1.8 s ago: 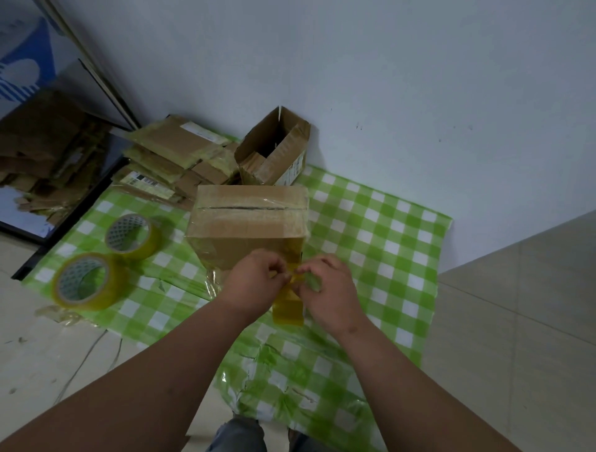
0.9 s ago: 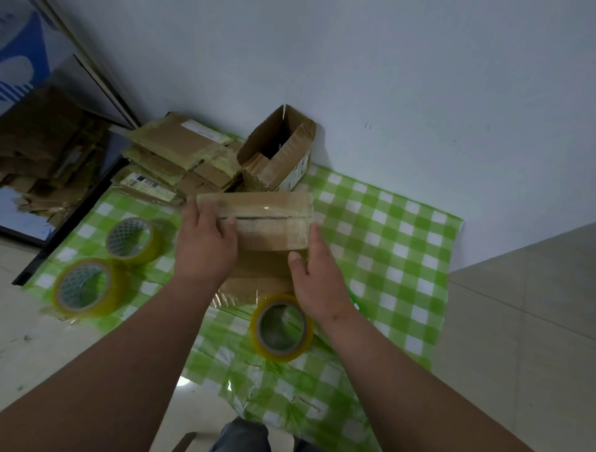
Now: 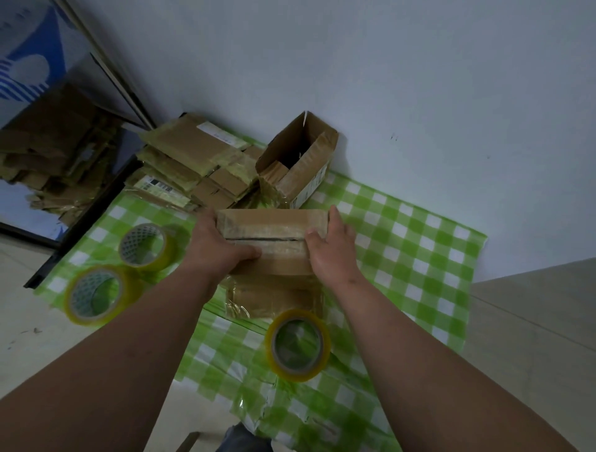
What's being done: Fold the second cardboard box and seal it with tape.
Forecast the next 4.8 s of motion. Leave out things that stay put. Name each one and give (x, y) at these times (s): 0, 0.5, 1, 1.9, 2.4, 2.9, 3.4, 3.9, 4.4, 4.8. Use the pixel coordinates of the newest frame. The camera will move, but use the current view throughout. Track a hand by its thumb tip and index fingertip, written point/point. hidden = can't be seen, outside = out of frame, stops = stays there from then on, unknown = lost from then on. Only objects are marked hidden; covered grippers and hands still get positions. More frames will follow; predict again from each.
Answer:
large cardboard box with handwriting: (274, 256) (273, 256) (274, 257) (291, 266) (319, 300) (412, 261) (406, 244) (370, 197) (338, 179) (345, 189)
left hand: (259, 247)/(214, 206) (234, 228)/(225, 212) (229, 228)/(225, 219) (224, 223)/(237, 215) (260, 270)/(259, 278) (332, 246)/(343, 253) (375, 266)/(354, 219) (321, 229)/(310, 222) (292, 219)/(287, 217) (305, 232)/(298, 230)
right hand: (309, 226)/(332, 205) (316, 222)/(324, 214) (325, 232)/(328, 225) (363, 261)/(352, 252) (390, 284)/(381, 287) (456, 290)/(468, 269) (457, 265)/(470, 237) (388, 246)/(381, 230) (344, 210)/(341, 216) (361, 225)/(363, 220)

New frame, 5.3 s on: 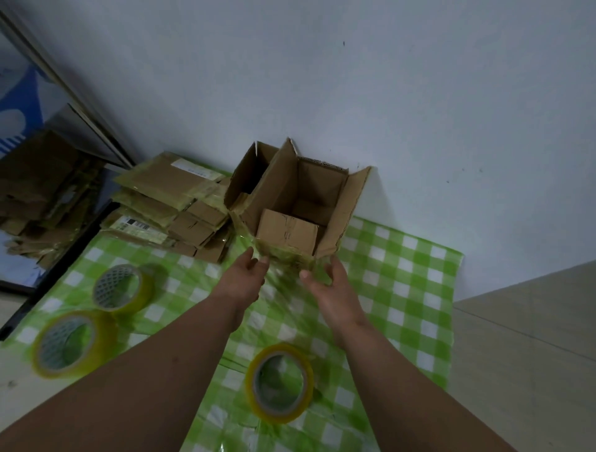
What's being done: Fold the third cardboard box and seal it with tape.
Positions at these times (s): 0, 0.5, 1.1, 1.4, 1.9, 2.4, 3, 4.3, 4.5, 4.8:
narrow cardboard box with white label: (175, 185) (175, 185) (178, 180) (171, 165) (120, 181) (127, 276) (156, 327) (168, 351) (168, 356) (173, 357)
left hand: (264, 256)/(249, 244) (186, 256)/(173, 235) (148, 219)/(163, 201) (139, 194)/(151, 164) (85, 180)/(101, 166) (82, 314)/(87, 309) (59, 290)/(76, 289) (116, 313)/(115, 314) (117, 331)/(112, 326) (126, 334)/(124, 320)
right hand: (302, 267)/(327, 252) (228, 274)/(241, 257) (185, 238)/(196, 215) (179, 224)/(190, 184) (142, 227)/(138, 188) (207, 294)/(216, 285) (207, 387)/(209, 360) (194, 374)/(216, 372) (185, 379)/(218, 373) (182, 383)/(224, 371)

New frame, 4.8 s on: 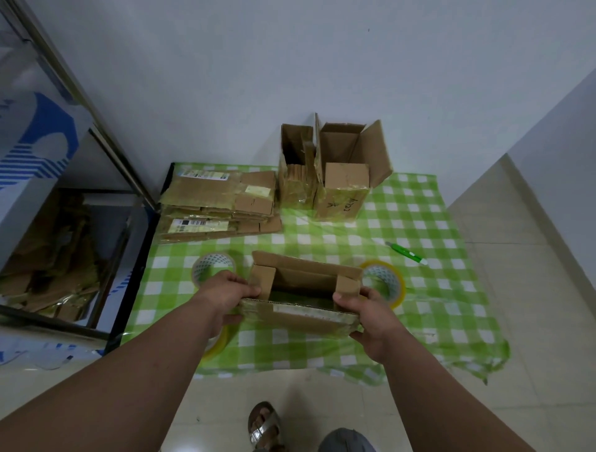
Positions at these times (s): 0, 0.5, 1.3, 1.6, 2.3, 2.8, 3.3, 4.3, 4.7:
narrow cardboard box with white label: (303, 294) (302, 292) (307, 290) (313, 297) (313, 290) (305, 282) (301, 286) (309, 292) (316, 309)
left hand: (261, 290)/(249, 284) (262, 290)/(253, 282) (255, 289)/(252, 260) (248, 299)/(255, 283) (293, 306)/(249, 272) (290, 291)/(251, 264) (277, 295)/(259, 265) (311, 304)/(287, 242) (313, 308)/(314, 255)
right hand: (330, 297)/(345, 287) (329, 294)/(343, 283) (347, 277)/(337, 256) (348, 279)/(338, 262) (341, 306)/(335, 253) (332, 292)/(333, 246) (331, 273)/(333, 247) (323, 294)/(334, 250) (359, 266)/(351, 244)

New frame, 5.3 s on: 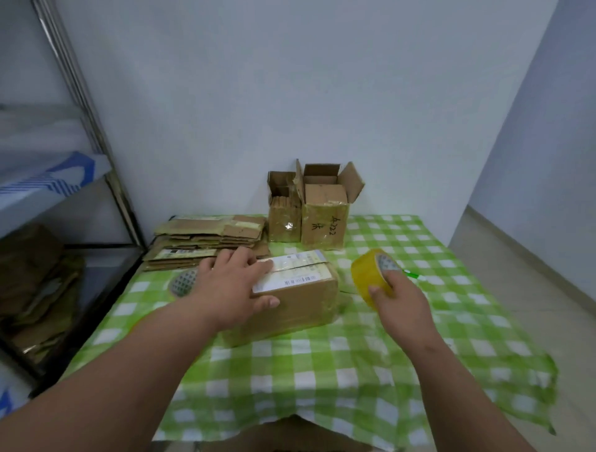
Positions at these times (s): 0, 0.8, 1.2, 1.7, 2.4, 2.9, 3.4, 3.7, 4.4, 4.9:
yellow packing tape roll: (376, 278) (283, 250) (275, 250) (263, 254) (275, 238) (295, 259) (315, 249) (336, 249) (344, 245) (366, 251)
left hand: (281, 295)/(274, 256) (240, 248)/(247, 228) (235, 215)/(248, 211) (241, 221)/(244, 222) (199, 240)/(201, 240) (208, 259)/(207, 259) (201, 257)/(204, 257) (200, 264)/(203, 259) stops
right hand: (371, 284)/(374, 275) (286, 280)/(280, 264) (288, 288)/(270, 272) (280, 281)/(262, 260) (286, 208)/(287, 224) (294, 236)/(308, 246) (320, 219)/(327, 233) (312, 214)/(325, 222) (358, 221)/(357, 227) (348, 223)/(369, 235)

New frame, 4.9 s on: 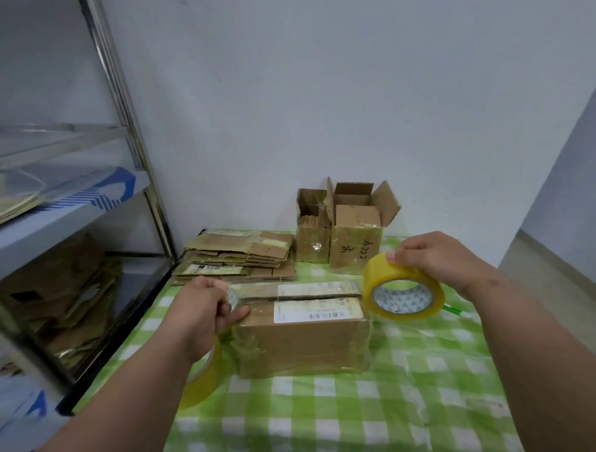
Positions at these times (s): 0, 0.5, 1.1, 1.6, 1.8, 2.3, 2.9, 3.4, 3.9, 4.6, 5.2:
narrow cardboard box with white label: (301, 329) (301, 329) (301, 329) (301, 329) (301, 329) (304, 331) (306, 332) (308, 335) (310, 335) (289, 315) (292, 299)
yellow packing tape roll: (402, 286) (417, 297) (407, 318) (399, 322) (393, 323) (395, 329) (397, 353) (424, 339) (396, 358) (352, 388) (331, 371)
left hand: (224, 290)/(227, 287) (212, 294)/(216, 290) (222, 316)/(224, 314) (230, 302)/(231, 312) (230, 304)/(233, 331) (254, 292)/(251, 308) (261, 298)/(278, 261) (320, 330)/(308, 283) (311, 325)/(315, 288) (309, 323)/(295, 281) (303, 308)/(313, 280)
right hand: (383, 254)/(406, 269) (379, 269)/(401, 280) (372, 278)/(397, 300) (361, 292)/(378, 294) (363, 294)/(370, 282) (377, 319)/(361, 301) (383, 332)/(348, 294) (332, 338)/(335, 297) (340, 350)/(337, 294) (306, 350)/(323, 288) (332, 356)/(327, 319)

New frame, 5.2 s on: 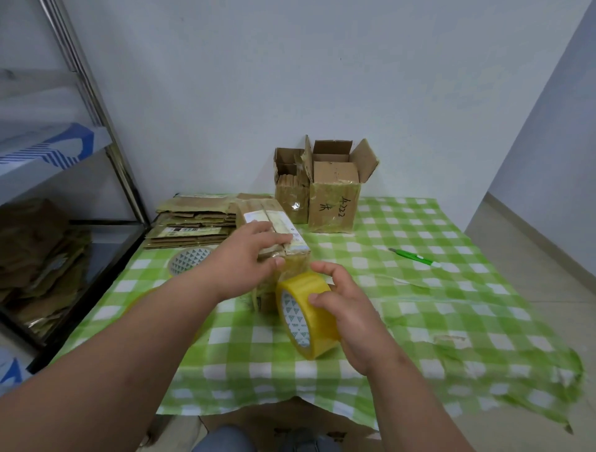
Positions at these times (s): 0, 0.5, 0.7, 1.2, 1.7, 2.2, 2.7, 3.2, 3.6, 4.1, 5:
narrow cardboard box with white label: (270, 252) (268, 249) (267, 250) (264, 249) (272, 229) (272, 229) (268, 248) (262, 243) stops
yellow packing tape roll: (308, 314) (296, 316) (299, 322) (308, 326) (308, 326) (308, 326) (308, 326) (294, 321) (293, 323) (285, 326) (287, 326)
green utility knife: (413, 257) (413, 257) (413, 257) (413, 257) (415, 255) (406, 260) (330, 264) (303, 269) (289, 263) (285, 267) (283, 271)
left hand: (281, 259)/(291, 233) (276, 266)/(284, 243) (276, 264)/(283, 242) (312, 248)/(309, 220) (395, 258)/(387, 244) (377, 259)/(370, 243) (280, 269)/(260, 247) (292, 288)/(261, 277) (291, 296)/(277, 288) (284, 298)/(278, 288) (283, 296)/(273, 286)
right hand: (309, 300)/(305, 268) (286, 304)/(290, 270) (290, 307)/(295, 273) (349, 281)/(343, 271) (424, 268)/(417, 256) (418, 275)/(409, 264) (335, 260)/(325, 260) (313, 262)/(300, 254) (299, 255)/(284, 247) (295, 259)/(285, 256) (291, 261)/(285, 260)

